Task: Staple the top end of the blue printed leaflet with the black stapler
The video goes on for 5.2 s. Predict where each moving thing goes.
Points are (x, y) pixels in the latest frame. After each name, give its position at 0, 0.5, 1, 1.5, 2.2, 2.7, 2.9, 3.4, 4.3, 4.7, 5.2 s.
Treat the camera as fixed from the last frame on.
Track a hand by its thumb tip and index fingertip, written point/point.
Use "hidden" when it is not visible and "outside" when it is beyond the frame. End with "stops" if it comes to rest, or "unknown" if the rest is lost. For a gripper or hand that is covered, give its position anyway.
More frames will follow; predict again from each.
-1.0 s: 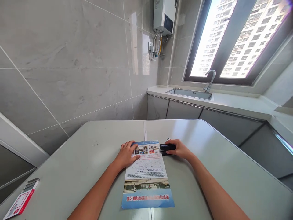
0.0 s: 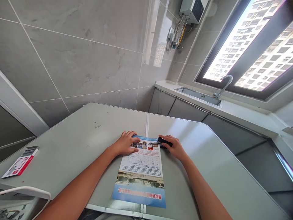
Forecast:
black stapler: (165, 142) (165, 143) (163, 143) (161, 144) (159, 141) (157, 141) stops
left hand: (137, 150)/(141, 142) (137, 150)/(140, 142) (145, 153)/(152, 148) (150, 161)/(157, 152) (149, 164)/(156, 148) (151, 166)/(156, 148) (151, 167)/(156, 149) unknown
right hand: (163, 143)/(159, 136) (162, 144)/(158, 137) (161, 143)/(157, 137) (160, 144)/(155, 137) (159, 142)/(153, 136) (158, 142)/(152, 136) stops

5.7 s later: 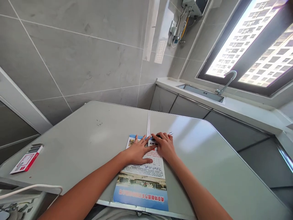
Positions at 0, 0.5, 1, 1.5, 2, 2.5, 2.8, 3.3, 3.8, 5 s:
black stapler: (157, 137) (163, 136) (167, 135) (165, 133) (143, 151) (160, 153) (171, 154) (173, 156) stops
blue printed leaflet: (143, 169) (143, 169) (143, 169) (143, 169) (143, 169) (166, 169) (176, 170) stops
left hand: (153, 163)/(158, 146) (152, 161)/(157, 145) (151, 161)/(156, 145) (148, 141)/(149, 135) (132, 128)/(133, 130) (135, 130)/(135, 132) (135, 131)/(135, 133) (128, 126)/(126, 134) (130, 127)/(127, 135) (130, 129)/(127, 135)
right hand: (159, 141)/(151, 133) (166, 137)/(161, 129) (171, 136)/(169, 130) (167, 136)/(166, 131) (146, 156)/(142, 147) (164, 156)/(160, 146) (173, 157)/(170, 147) (192, 140)/(194, 144) (188, 143)/(184, 143) (185, 147)/(175, 140)

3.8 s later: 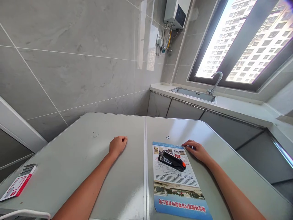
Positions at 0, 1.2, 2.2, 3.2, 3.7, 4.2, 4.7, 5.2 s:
black stapler: (172, 161) (172, 161) (168, 165) (139, 172) (120, 163) (112, 159) (115, 161) (115, 161)
blue printed leaflet: (175, 177) (175, 177) (173, 182) (151, 184) (128, 180) (120, 176) stops
strip of silver staples: (168, 137) (168, 137) (168, 137) (168, 137) (168, 137) (168, 137) (169, 137) (151, 136)
left hand: (127, 137)/(124, 145) (127, 138)/(125, 145) (127, 138)/(125, 145) (138, 148)/(138, 150) (126, 145)/(124, 146) (119, 142)/(118, 143) (119, 138)/(119, 140) (112, 130)/(110, 137)
right hand: (186, 146)/(182, 147) (183, 150)/(173, 144) (172, 173)/(162, 158) (145, 182)/(134, 169) (121, 171)/(119, 165) (111, 168)/(112, 153) (173, 139)/(167, 136) (151, 136)/(149, 136)

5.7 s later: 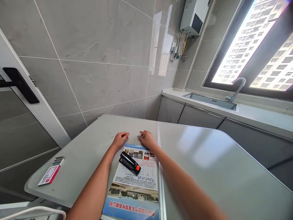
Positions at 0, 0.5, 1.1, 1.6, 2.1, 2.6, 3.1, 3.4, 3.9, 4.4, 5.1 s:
black stapler: (130, 164) (130, 164) (130, 164) (130, 164) (130, 164) (143, 164) (153, 166) (154, 166) (154, 165) (158, 162) (160, 157)
blue printed leaflet: (136, 180) (136, 180) (136, 180) (136, 180) (136, 176) (153, 175) (168, 179) (172, 178) stops
left hand: (130, 133)/(127, 139) (131, 135)/(129, 141) (135, 139)/(132, 143) (139, 145)/(138, 146) (139, 142)/(138, 145) (139, 141)/(139, 143) (143, 147)/(142, 146) (146, 148)/(148, 146) (146, 151)/(150, 149) (146, 150)/(150, 145) (149, 156)/(152, 154)
right hand: (141, 136)/(140, 134) (202, 149)/(200, 150) (206, 151)/(204, 153) (183, 153)/(181, 155) (154, 168)/(152, 168) (170, 171)/(166, 172) (182, 173)/(180, 174) (179, 168)/(182, 172) (159, 174)/(155, 162) (163, 169)/(162, 158) (163, 163)/(161, 154)

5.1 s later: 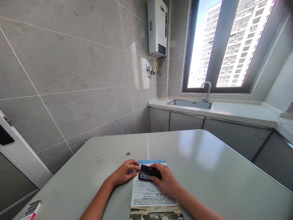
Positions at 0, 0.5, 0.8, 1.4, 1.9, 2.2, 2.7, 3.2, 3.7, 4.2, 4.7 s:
black stapler: (150, 174) (153, 173) (153, 173) (153, 174) (153, 174) (151, 174) (152, 169) (151, 172) (154, 171) (152, 185) (151, 185)
left hand: (138, 175)/(142, 172) (138, 174)/(142, 171) (138, 180)/(142, 170) (140, 182)/(140, 174) (139, 182)/(140, 173) (140, 183)/(140, 173) (140, 173)/(141, 157) (140, 171)/(144, 168) (136, 160)/(138, 156) (140, 166)/(140, 163) (144, 171)/(141, 167)
right hand: (152, 179)/(150, 170) (161, 163)/(165, 173) (163, 168)/(171, 176) (166, 172)/(174, 171) (162, 168)/(168, 174) (153, 179)/(150, 170) (156, 172)/(149, 170) (154, 176)/(148, 175) (154, 175)/(153, 166) (150, 188)/(146, 172) (149, 188)/(143, 169)

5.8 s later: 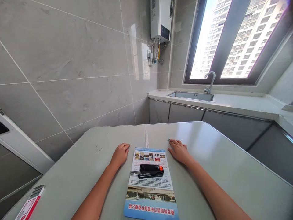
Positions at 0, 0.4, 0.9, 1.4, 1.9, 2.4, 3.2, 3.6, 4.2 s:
black stapler: (151, 171) (151, 171) (149, 172) (154, 158) (153, 161) (152, 162) (151, 173) (161, 150) (171, 152)
left hand: (127, 150)/(130, 147) (126, 150)/(130, 148) (129, 146)/(130, 147) (134, 147)/(136, 143) (144, 163)/(146, 159) (145, 165)/(147, 163) (146, 170)/(143, 166) (140, 156)/(141, 152) (140, 161)/(141, 154)
right hand: (170, 148)/(169, 144) (170, 147)/(168, 143) (147, 181)/(142, 164) (155, 161)/(150, 152) (153, 164)/(148, 154) (152, 166)/(147, 156) (149, 175)/(144, 167) (162, 150)/(159, 143) (170, 155)/(164, 149)

